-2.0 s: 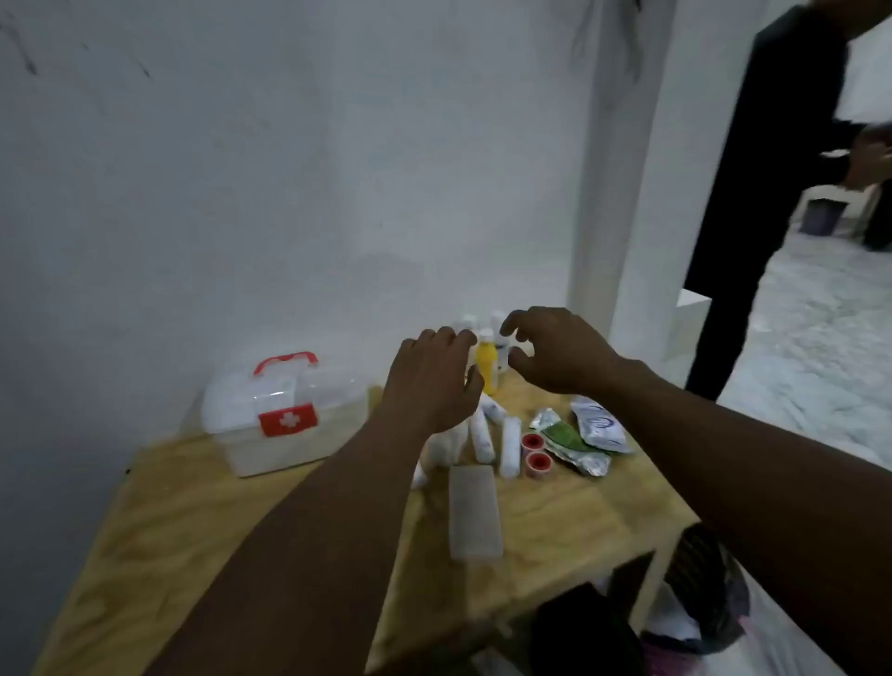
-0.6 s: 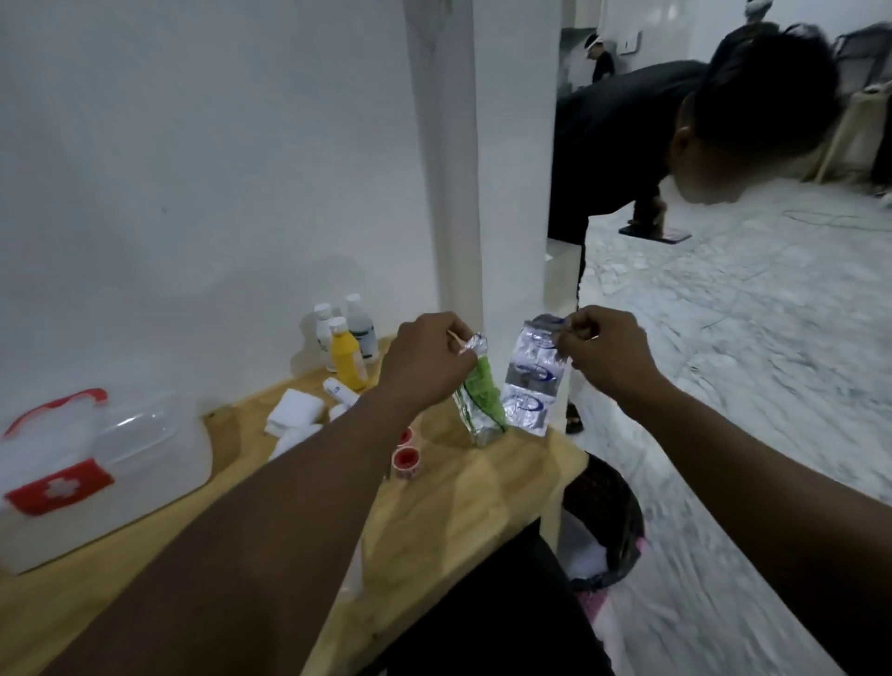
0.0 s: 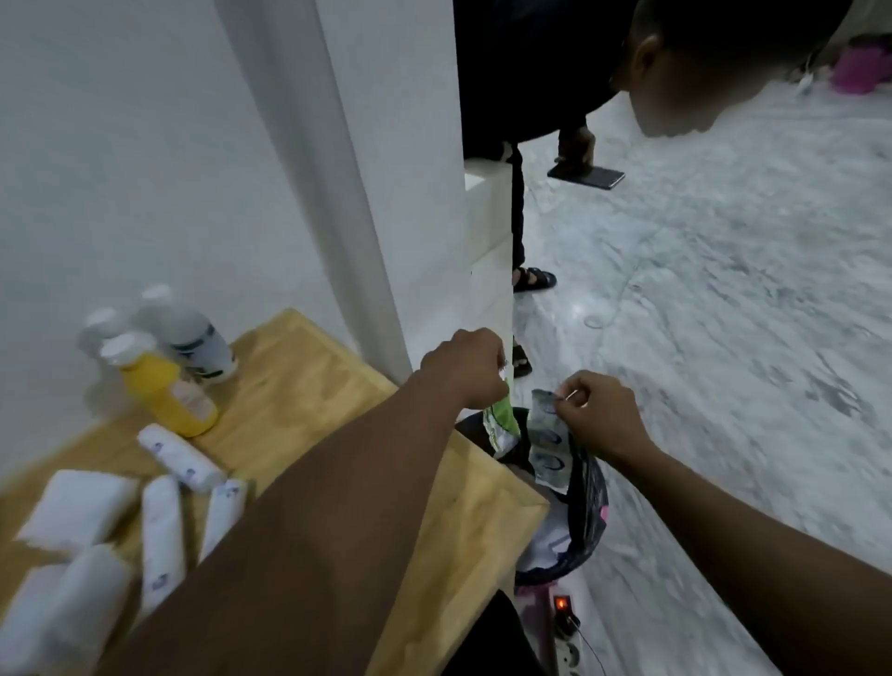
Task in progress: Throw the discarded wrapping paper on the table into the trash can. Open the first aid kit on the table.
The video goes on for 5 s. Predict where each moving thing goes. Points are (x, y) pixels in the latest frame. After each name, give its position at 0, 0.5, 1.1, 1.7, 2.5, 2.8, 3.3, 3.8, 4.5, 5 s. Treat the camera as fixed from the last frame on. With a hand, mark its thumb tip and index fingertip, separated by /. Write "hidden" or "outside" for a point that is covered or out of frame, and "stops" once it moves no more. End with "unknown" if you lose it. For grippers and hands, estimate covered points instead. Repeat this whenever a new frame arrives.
left hand: (496, 388)/(498, 367) (513, 398)/(494, 363) outside outside outside outside outside unknown
right hand: (555, 404)/(557, 402) (529, 411)/(532, 401) (53, 416)/(40, 427) outside outside outside outside outside unknown

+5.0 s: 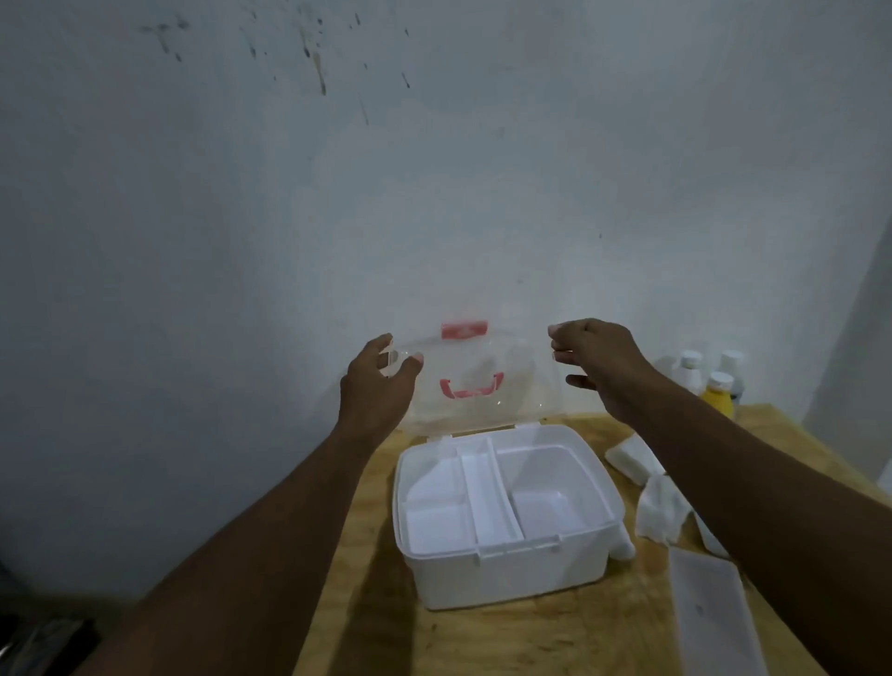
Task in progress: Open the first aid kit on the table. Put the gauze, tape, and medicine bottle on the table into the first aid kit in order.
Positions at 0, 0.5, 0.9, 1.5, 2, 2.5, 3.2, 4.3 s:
white first aid box with clear lid and red latch: (505, 509) (511, 522) (513, 535) (505, 530) stops
flat translucent plastic case: (714, 613) (714, 613) (714, 613) (724, 647) (702, 425) (539, 498) (523, 502) hidden
left hand: (417, 354)/(393, 334) (426, 400)/(407, 408) (435, 464)/(417, 470) (411, 476)/(416, 483) (409, 462)/(425, 475) (396, 468)/(411, 509) stops
right hand: (551, 328)/(551, 340) (537, 387)/(542, 393) (643, 468)/(656, 483) (666, 598)/(708, 529) (650, 398)/(698, 353) (509, 483)/(547, 448) (539, 487)/(537, 472) (519, 488)/(500, 512)

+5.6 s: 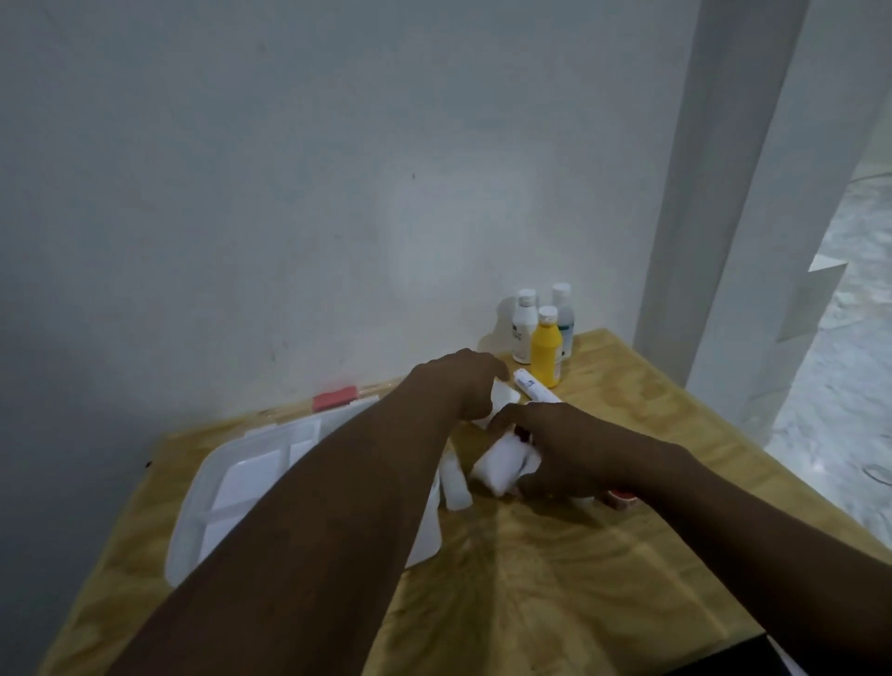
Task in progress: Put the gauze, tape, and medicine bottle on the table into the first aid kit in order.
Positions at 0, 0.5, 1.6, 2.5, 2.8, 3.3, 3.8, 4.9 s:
white gauze pad: (502, 397) (490, 387) (230, 452) (244, 467) (244, 467) (244, 467) hidden hidden
white gauze pad: (502, 464) (502, 468) (209, 535) (219, 535) (219, 535) (219, 535) hidden hidden
white gauze pad: hidden (473, 411) (473, 411) (473, 411) (473, 411) (493, 406) (442, 356) (223, 444)
white gauze pad: hidden hidden (509, 518) (509, 518) (509, 518) (522, 507) (488, 401) (179, 515)
left hand: (489, 412)/(503, 374) (483, 397)/(485, 368) (235, 442)/(233, 432) (277, 404)/(282, 400) (428, 388)/(430, 382) (484, 409)/(485, 389) (443, 359)/(436, 344) (227, 450)/(229, 441)
right hand: (507, 478)/(492, 423) (501, 473)/(486, 446) (224, 512)/(230, 491) (350, 386)/(339, 390) (510, 474)/(502, 454) (523, 488)/(522, 481) (502, 387)/(507, 378) (217, 471)/(220, 470)

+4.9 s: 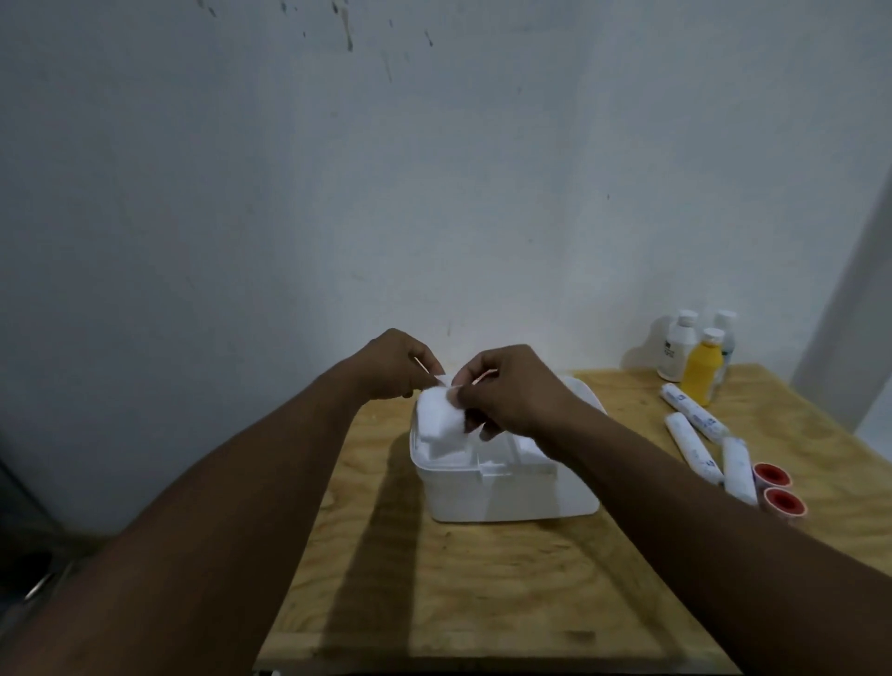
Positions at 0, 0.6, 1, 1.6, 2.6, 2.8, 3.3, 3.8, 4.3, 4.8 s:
white gauze pad: (440, 417) (435, 433) (445, 440) stops
small white gauze roll: (611, 466) (611, 466) (611, 466) (611, 466) (497, 432) (491, 446) stops
red tape roll: (771, 478) (771, 478) (771, 478) (771, 478) (771, 478) (771, 478) (771, 478) (771, 478) (777, 484) (609, 332)
red tape roll: (783, 505) (783, 505) (783, 505) (783, 505) (783, 505) (783, 505) (783, 505) (791, 509) (833, 510) (686, 359)
left hand: (435, 390)/(437, 384) (442, 392)/(432, 382) (448, 381)/(440, 365) (564, 393)/(558, 374) (459, 369)/(474, 375) (468, 381)/(474, 380) (539, 350)/(534, 349) (756, 465)/(763, 462) (799, 490)/(778, 476) (628, 340)/(604, 338)
right hand: (457, 396)/(459, 395) (446, 425)/(443, 428) (481, 386)/(470, 389) (618, 440)/(622, 431) (492, 422)/(493, 406) (487, 426)/(485, 421) (669, 359)/(660, 354) (791, 517)/(791, 516) (821, 506)/(825, 502) (686, 362)/(693, 366)

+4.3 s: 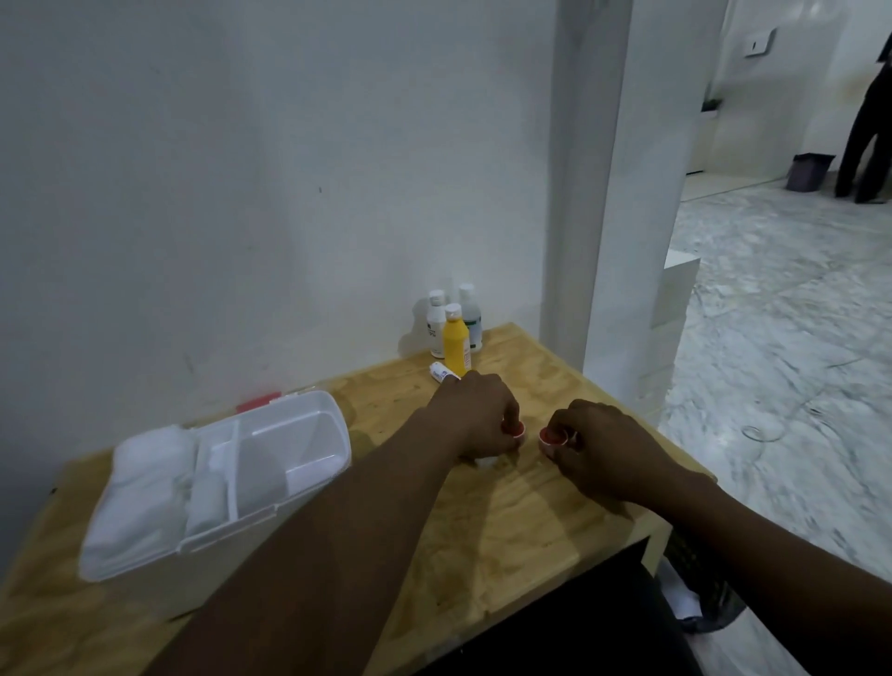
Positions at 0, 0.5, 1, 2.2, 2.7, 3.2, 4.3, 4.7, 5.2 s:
red tape roll: (514, 431) (328, 335) (181, 414) hidden (214, 444) stops
red tape roll: (553, 439) (398, 347) (204, 438) hidden (211, 468) stops
wrapped white bandage roll: (450, 421) (450, 421) (450, 421) (450, 421) (451, 434) (398, 370) (247, 500) stops
wrapped white bandage roll: (477, 435) (477, 435) (477, 435) (477, 435) (503, 437) (472, 382) (287, 476) (285, 482) (286, 484)
left hand: (525, 432)/(515, 423) (342, 341)/(326, 342) (196, 417)/(189, 410) (370, 374)/(372, 373) (453, 432)/(434, 393) (403, 360)/(388, 326) (258, 499)/(275, 479) stops
right hand: (540, 441)/(545, 435) (391, 352)/(403, 353) (189, 445)/(201, 435) (444, 366)/(450, 361) (489, 419)/(492, 396) (463, 363)/(476, 334) (284, 476)/(278, 451) (281, 482)/(270, 453) (286, 468)/(270, 451)

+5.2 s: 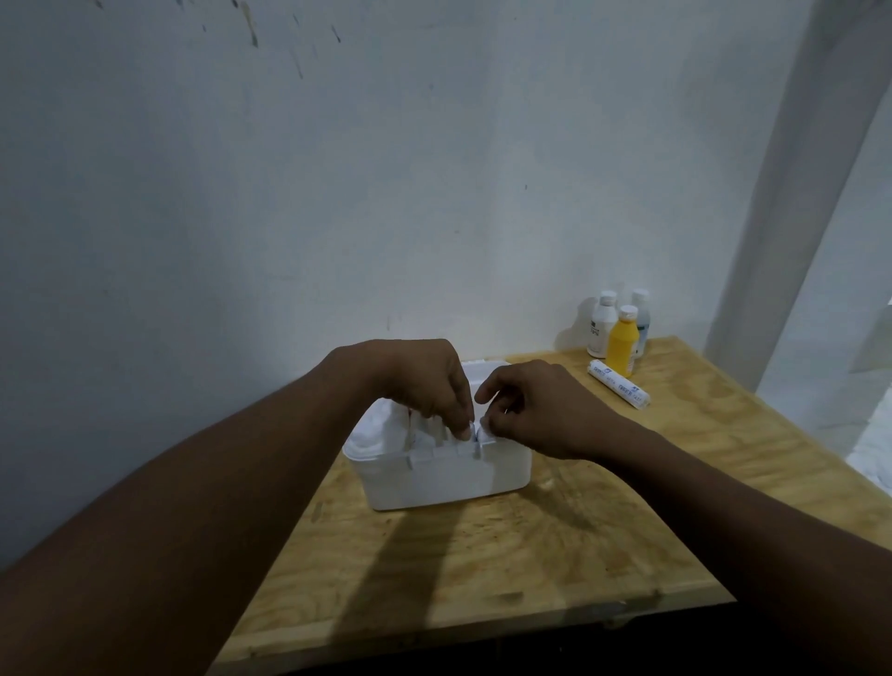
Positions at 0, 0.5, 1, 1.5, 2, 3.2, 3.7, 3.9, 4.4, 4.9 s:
wrapped white bandage roll: (617, 383) (617, 383) (617, 383) (622, 385) (622, 291) (508, 420) (509, 421) (507, 422) stops
yellow medicine bottle: (622, 342) (622, 342) (622, 342) (626, 351) (542, 274) (472, 402) (482, 410) stops
left hand: (469, 434)/(473, 423) (481, 376)/(482, 384) (610, 367)/(604, 340) (633, 323)/(632, 305) (548, 231)/(539, 222) (481, 387)/(476, 370) (494, 403)/(486, 389) (487, 403)/(483, 397) (481, 368)/(484, 382) (573, 323)/(571, 324)
right hand: (491, 416)/(477, 400) (517, 371)/(508, 368) (631, 389)/(637, 378) (634, 393)/(634, 385) (637, 275)/(627, 270) (507, 416)/(501, 412) (515, 417)/(503, 405) (514, 405)/(502, 403) (526, 366)/(521, 374) (636, 316)/(633, 309)

